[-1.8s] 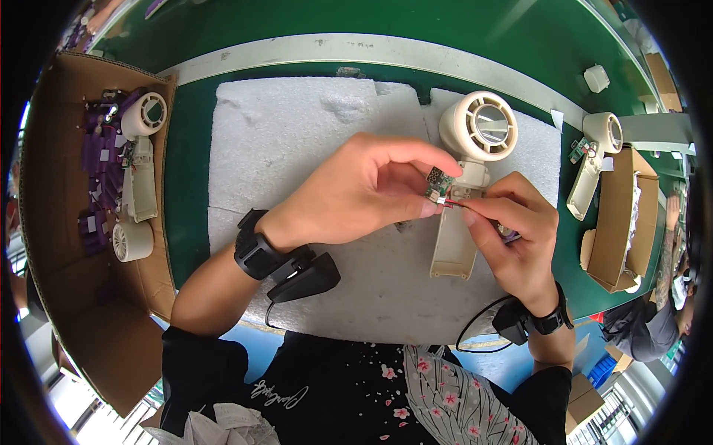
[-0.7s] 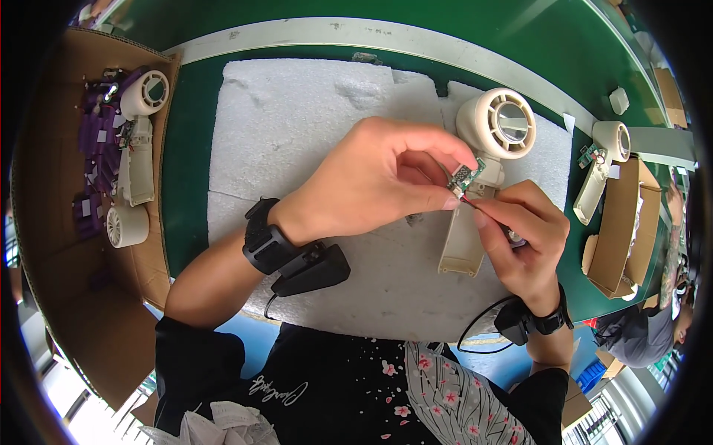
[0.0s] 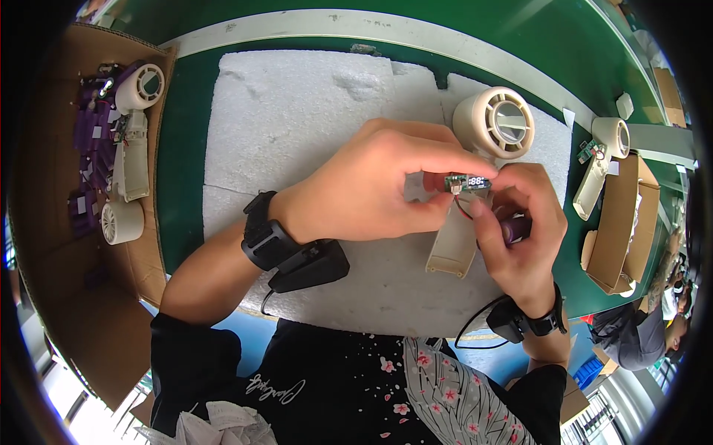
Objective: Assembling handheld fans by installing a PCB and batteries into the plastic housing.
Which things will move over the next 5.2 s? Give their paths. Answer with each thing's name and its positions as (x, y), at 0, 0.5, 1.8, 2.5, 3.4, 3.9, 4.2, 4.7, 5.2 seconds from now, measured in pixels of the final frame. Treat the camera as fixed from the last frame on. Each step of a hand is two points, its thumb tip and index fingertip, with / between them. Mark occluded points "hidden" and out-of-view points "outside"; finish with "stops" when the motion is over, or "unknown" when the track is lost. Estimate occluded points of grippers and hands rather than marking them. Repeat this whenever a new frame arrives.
small green circuit board: (468, 184) (477, 178) (482, 185) (481, 184) (479, 177) (473, 186) stops
left hand: (435, 197)/(491, 175) (444, 190)/(483, 163) (446, 189)/(479, 175) (445, 185)/(472, 173) (446, 199)/(477, 164) stops
right hand: (470, 206)/(486, 182) (472, 199)/(490, 165) (471, 196)/(485, 159) (468, 194)/(483, 157) (483, 188)/(493, 168) (481, 197)/(486, 177) stops

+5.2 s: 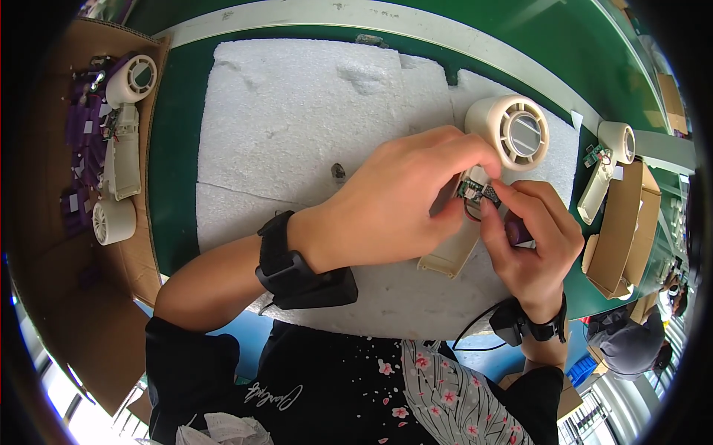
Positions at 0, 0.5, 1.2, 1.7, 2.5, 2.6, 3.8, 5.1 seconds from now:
small green circuit board: (479, 192) (481, 192) (469, 194) (458, 167) (472, 181) (471, 182) (461, 162) (457, 146)
purple battery pack: (517, 229) (512, 230) (509, 214) (510, 202) (510, 202) (510, 202) (507, 200) (491, 185)
cream plastic fan housing: (485, 177) (480, 179) (479, 178) (467, 149) (476, 158) (475, 156) (467, 143) (462, 127)
cream plastic fan housing: hidden hidden hidden hidden outside outside (604, 169) (604, 169)
left hand: (449, 198)/(488, 171) (465, 187)/(503, 175) (449, 201)/(487, 192) (435, 175)/(480, 160) (452, 188)/(491, 179) (449, 187)/(488, 177) (441, 172)/(480, 157) (435, 158)/(473, 140)
right hand: (488, 204)/(497, 184) (483, 202)/(490, 185) (466, 208)/(492, 206) (535, 123)/(549, 108) (575, 7)/outside (571, 3)/outside (502, 208)/(503, 156) (504, 210)/(510, 203)

